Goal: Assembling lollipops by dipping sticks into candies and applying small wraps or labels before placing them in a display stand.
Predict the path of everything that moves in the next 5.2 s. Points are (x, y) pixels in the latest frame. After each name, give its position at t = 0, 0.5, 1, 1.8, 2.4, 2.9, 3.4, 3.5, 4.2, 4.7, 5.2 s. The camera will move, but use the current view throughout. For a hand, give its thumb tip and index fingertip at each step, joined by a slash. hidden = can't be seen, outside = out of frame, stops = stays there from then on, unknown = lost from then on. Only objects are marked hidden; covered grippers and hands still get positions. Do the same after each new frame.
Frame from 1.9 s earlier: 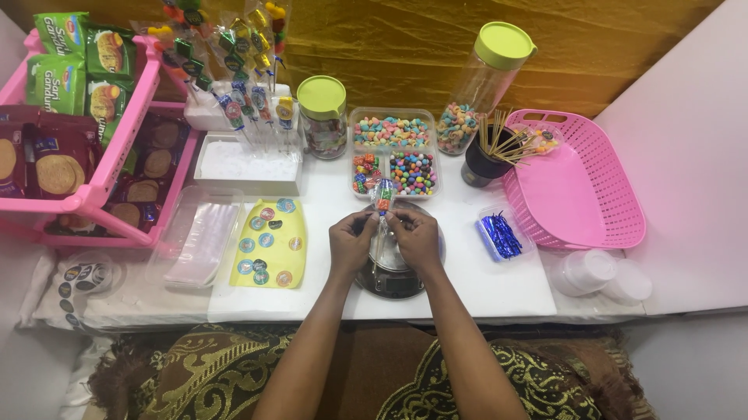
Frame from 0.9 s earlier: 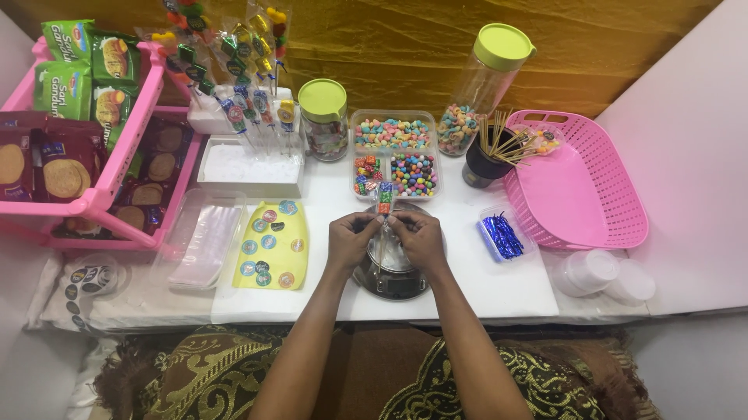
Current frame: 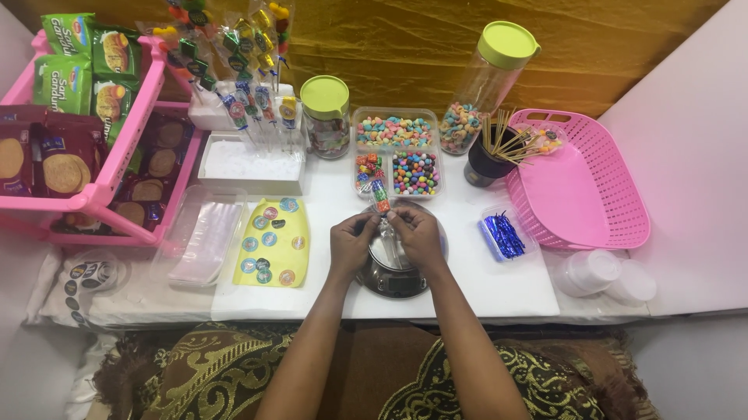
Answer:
left hand: (381, 219)/(379, 218) (386, 219)/(379, 217) (381, 218)/(384, 217) (379, 215)/(382, 219) (384, 217)/(383, 220) (383, 217)/(380, 221) (380, 219)/(377, 223) (379, 217)/(377, 223) (385, 221)/(381, 225) (397, 232)/(391, 232) (400, 232)/(393, 233)
right hand: (391, 216)/(389, 215) (392, 215)/(391, 214) (387, 213)/(389, 207) (391, 218)/(390, 212) (387, 218)/(389, 212) (382, 219)/(384, 215) (383, 217)/(379, 222) (384, 216)/(380, 223) (384, 221)/(386, 222) (391, 212)/(404, 195) (397, 210)/(400, 197)

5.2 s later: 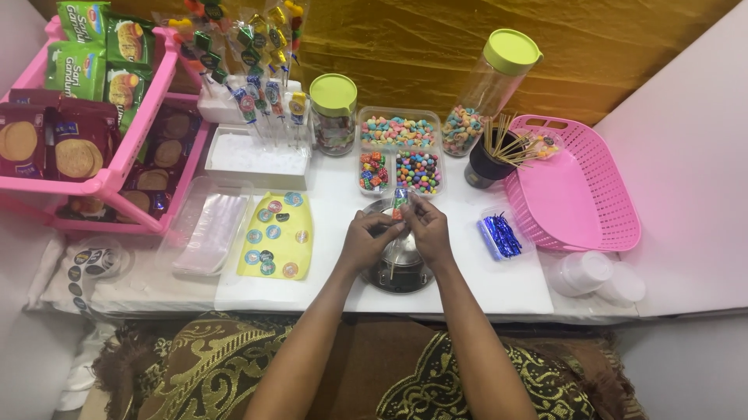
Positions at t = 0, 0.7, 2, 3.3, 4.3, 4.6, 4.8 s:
candy lollipop in clear wrapper: (399, 209) (371, 193) (364, 193) (358, 192) stops
left hand: (404, 228)/(397, 229) (380, 198)/(383, 205) (376, 196)/(379, 211) (369, 195)/(373, 204) stops
right hand: (402, 207)/(404, 194) (397, 216)/(399, 203) (398, 211)/(411, 205) (371, 223)/(385, 227) (377, 219)/(383, 224) (370, 221)/(379, 208) (377, 219)/(384, 220)

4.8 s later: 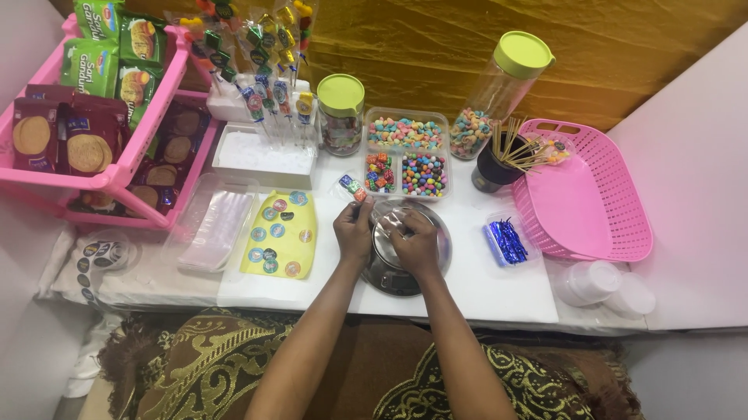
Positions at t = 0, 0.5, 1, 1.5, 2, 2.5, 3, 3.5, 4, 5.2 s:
candy lollipop in clear wrapper: (358, 194) (359, 195) (365, 196) (364, 197) (371, 198) (392, 212) (406, 217) stops
left hand: (372, 200)/(374, 209) (373, 200)/(375, 210) (379, 200)/(379, 208) (377, 201)/(376, 209) (385, 203)/(381, 211) (400, 224)/(396, 224) (397, 219)/(399, 222) (388, 236)/(395, 236) (364, 224)/(369, 229) (309, 240)/(308, 235)
right hand: (379, 223)/(387, 224) (380, 223)/(395, 210) (408, 217)/(390, 216) (396, 216)/(394, 212) (403, 214)/(398, 215) (413, 211)/(399, 207) (412, 209)/(413, 215) stops

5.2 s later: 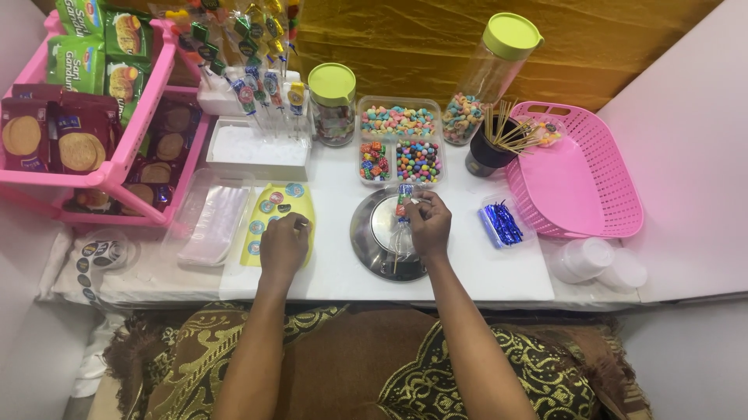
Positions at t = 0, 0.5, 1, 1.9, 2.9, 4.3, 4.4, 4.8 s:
round yellow-orange sticker: (303, 225) (378, 213) (390, 204) (401, 201) (400, 208) (394, 208) stops
left hand: (306, 230)/(305, 226) (376, 213)/(370, 204) (385, 204)/(388, 197) (394, 198)/(374, 172) (397, 206)/(396, 208) (392, 205)/(392, 206) (385, 203)/(386, 204) (386, 204)/(386, 206)
right hand: (407, 201)/(412, 197) (393, 207)/(397, 198) (400, 206)/(397, 197) (408, 200)/(401, 198) (404, 196)/(405, 203) (403, 199)/(402, 207) (401, 199)/(400, 205) (396, 203)/(398, 205)

